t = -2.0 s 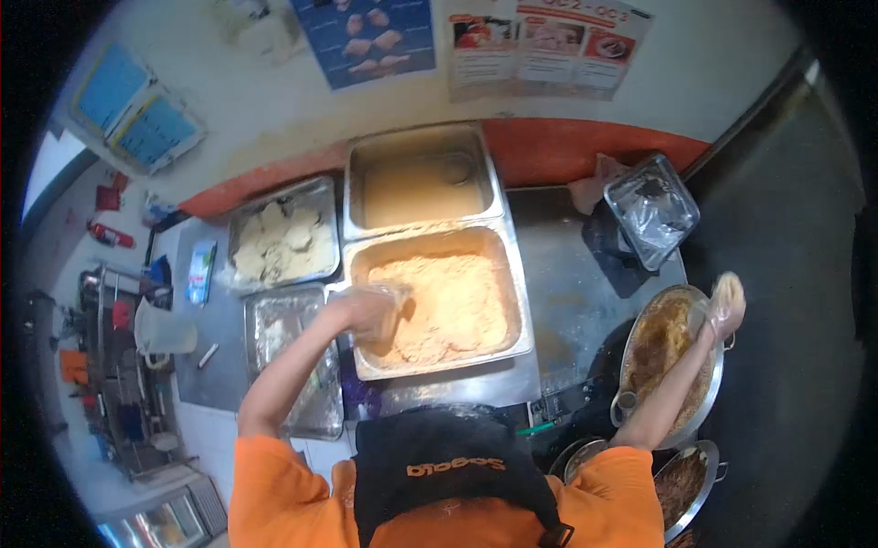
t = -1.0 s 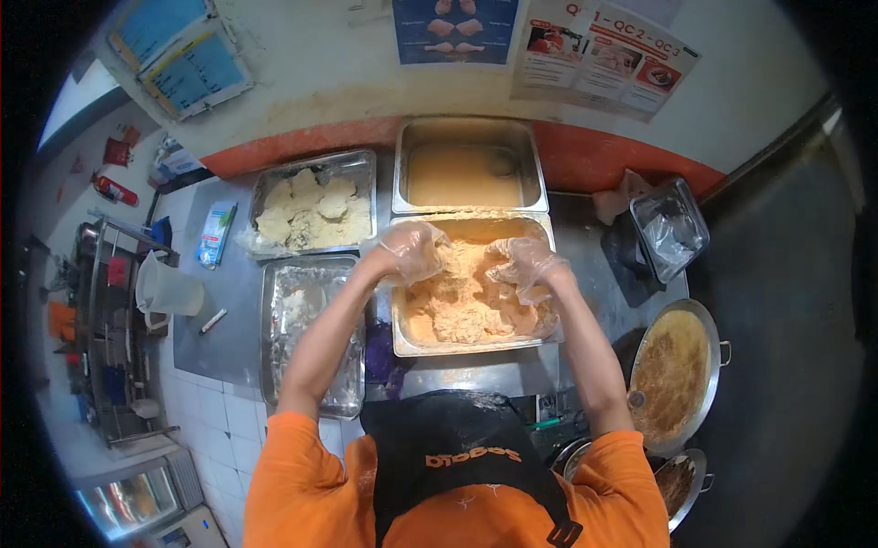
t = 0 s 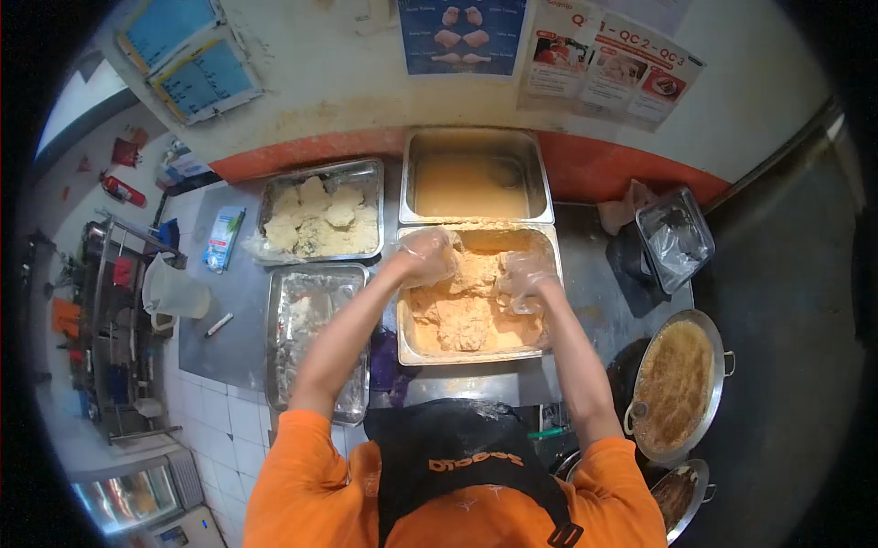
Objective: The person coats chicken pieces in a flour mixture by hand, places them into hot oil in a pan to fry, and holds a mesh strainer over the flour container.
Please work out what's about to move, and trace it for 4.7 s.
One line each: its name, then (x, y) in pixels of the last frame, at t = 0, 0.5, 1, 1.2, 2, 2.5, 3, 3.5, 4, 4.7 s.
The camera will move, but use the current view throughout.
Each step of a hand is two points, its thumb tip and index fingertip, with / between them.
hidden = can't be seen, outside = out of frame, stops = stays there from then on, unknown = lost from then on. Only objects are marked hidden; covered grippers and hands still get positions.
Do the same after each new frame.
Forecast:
flour-coated chicken piece: (473, 271) (454, 272) (471, 261) (485, 269) (691, 408) hidden hidden hidden hidden hidden
left hand: (451, 262)/(438, 252) (440, 260)/(447, 246) (425, 255)/(430, 239) (429, 254)/(433, 240) (432, 271)/(431, 253) (443, 301)/(447, 288) (433, 303)/(440, 288) (438, 291)/(439, 282) (437, 257)/(439, 237) (447, 314)/(449, 303)
right hand: (500, 284)/(505, 271) (475, 288)/(477, 264) (501, 266)/(505, 263) (508, 263)/(509, 262) (690, 409)/(696, 409) (732, 379)/(732, 375) (492, 322)/(480, 304) (504, 295)/(504, 277) (491, 292)/(496, 256) (494, 320)/(498, 313)

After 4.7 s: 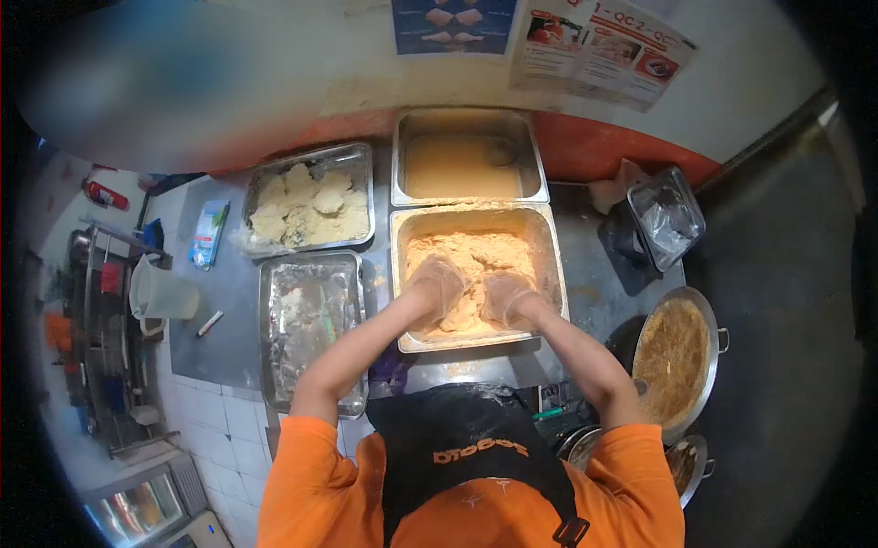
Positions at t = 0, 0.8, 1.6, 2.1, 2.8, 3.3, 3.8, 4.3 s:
flour-coated chicken piece: hidden (431, 257) (406, 240) (403, 240) (427, 254) (420, 263) (523, 246) (673, 352)
flour-coated chicken piece: hidden hidden hidden hidden (485, 254) (508, 241) (669, 309) (700, 391)
left hand: (444, 298)/(446, 286) (440, 265)/(443, 252) (410, 249)/(414, 228) (408, 248)/(413, 228) (431, 267)/(431, 259) (430, 266)/(423, 261) (508, 246)/(506, 226) (667, 341)/(666, 333)
right hand: (491, 302)/(495, 295) (489, 297)/(489, 288) (466, 292)/(473, 277) (426, 292)/(429, 279) (483, 248)/(486, 243) (500, 246)/(501, 235) (671, 308)/(678, 290) (695, 388)/(703, 381)

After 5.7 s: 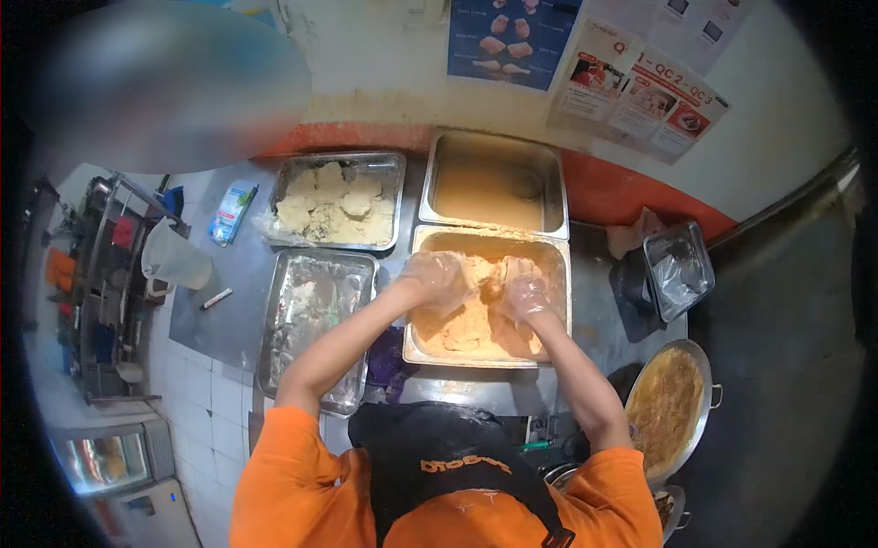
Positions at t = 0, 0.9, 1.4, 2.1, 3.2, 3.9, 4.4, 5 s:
flour-coated chicken piece: (464, 277) (439, 244) (436, 241) (436, 241) (434, 241) (451, 263) (456, 271) (460, 282)
flour-coated chicken piece: hidden hidden hidden hidden hidden hidden (490, 314) (505, 303)
left hand: (464, 291)/(446, 281) (445, 246)/(444, 235) (446, 246)/(442, 239) (447, 249)/(444, 240) (446, 242)/(442, 240) (452, 280)/(456, 272) (457, 277)/(457, 271) (460, 294)/(467, 283)
right hand: (509, 292)/(512, 271) (464, 290)/(462, 281) (478, 285)/(483, 257) (470, 341)/(479, 313) (476, 326)/(476, 316) (495, 324)/(501, 317) (483, 334)/(491, 328) (491, 314)/(503, 307)

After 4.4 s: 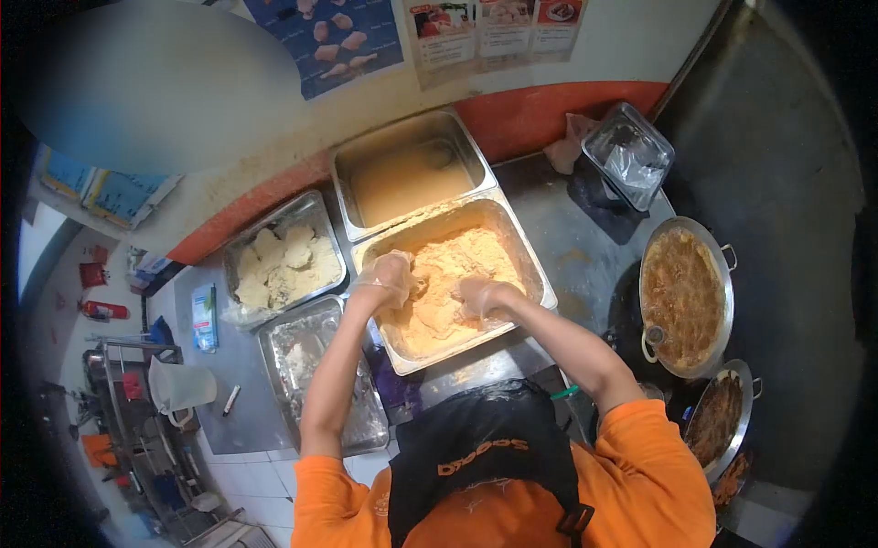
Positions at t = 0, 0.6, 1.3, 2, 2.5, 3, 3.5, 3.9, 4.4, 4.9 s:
flour-coated chicken piece: (405, 271) (412, 279) (383, 261) (558, 245) (700, 256) (699, 257) hidden hidden hidden hidden
flour-coated chicken piece: (460, 292) (470, 275) (470, 252) (686, 252) (709, 260) hidden hidden hidden hidden hidden
left hand: (408, 276)/(406, 270) (417, 291)/(419, 276) (387, 265)/(385, 253) (556, 239)/(568, 217) (709, 246)/(701, 239) (688, 269)/(684, 265) (522, 262)/(524, 251) (380, 306)/(369, 281) (377, 304)/(364, 277) (381, 305)/(364, 275)
right hand: (462, 314)/(468, 304) (462, 291)/(471, 278) (483, 271)/(488, 262) (693, 250)/(694, 246) (713, 269)/(715, 269) (769, 317)/(771, 312) (584, 292)/(582, 274) (480, 245)/(487, 241) (465, 263)/(466, 260) (435, 292)/(439, 289)

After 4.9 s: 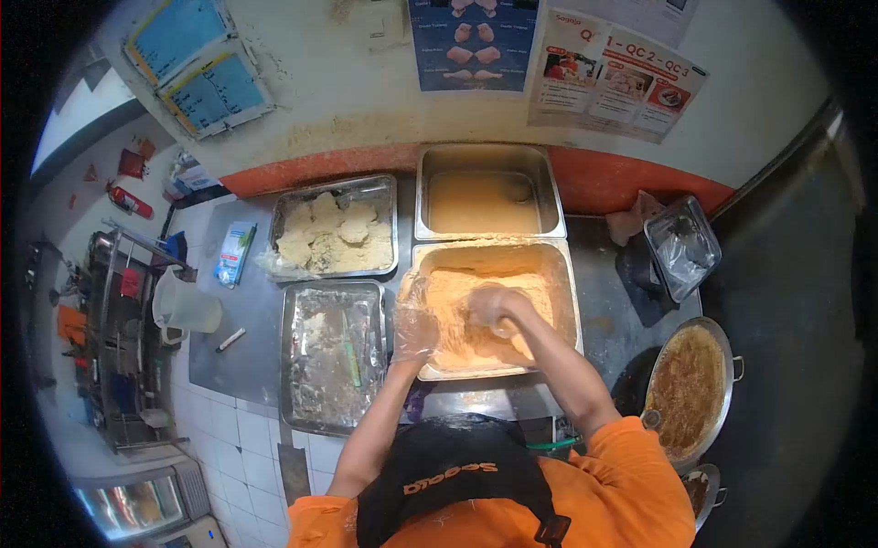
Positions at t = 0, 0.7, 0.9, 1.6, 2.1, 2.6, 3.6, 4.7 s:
left hand: (428, 309)/(423, 275) (425, 304)/(419, 297) (424, 308)/(416, 286) (425, 307)/(417, 281) (424, 302)/(414, 268) (429, 261)/(415, 233) (443, 253)/(436, 238) (443, 245)/(440, 233)
right hand: (476, 314)/(480, 312) (509, 243)/(516, 244) (488, 243)/(494, 243) (523, 234)/(524, 236) (502, 246)/(511, 245) (470, 247)/(481, 244) (520, 239)/(523, 235) (458, 231)/(470, 226)

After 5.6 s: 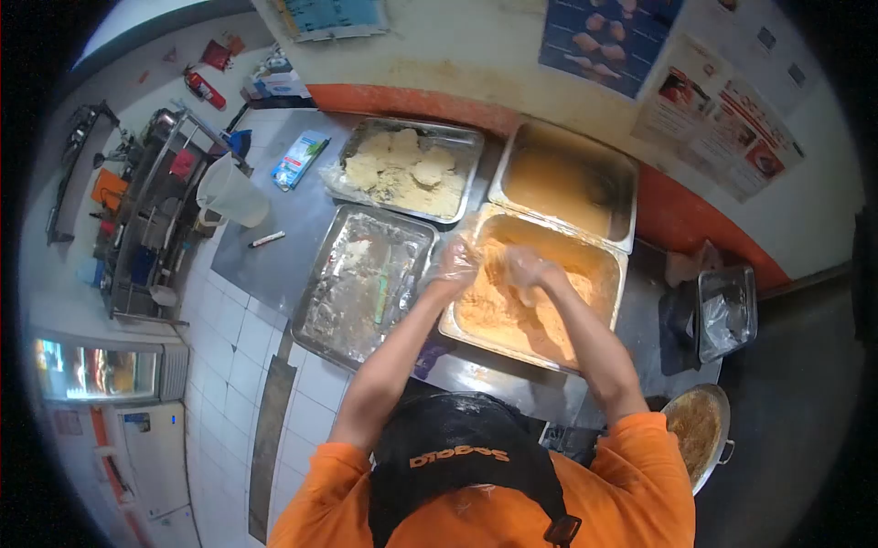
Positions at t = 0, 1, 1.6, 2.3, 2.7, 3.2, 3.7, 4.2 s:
left hand: (471, 254)/(467, 236) (535, 352)/(548, 319) (376, 329)/(368, 252) (391, 93)/(401, 81) outside outside (225, 322)/(214, 306) (283, 353)/(283, 353)
right hand: (501, 278)/(510, 274) (570, 300)/(563, 291) (468, 265)/(469, 255) (529, 312)/(526, 327) (521, 318)/(523, 329) (523, 319)/(524, 331) (525, 323)/(541, 319) (546, 303)/(556, 291)

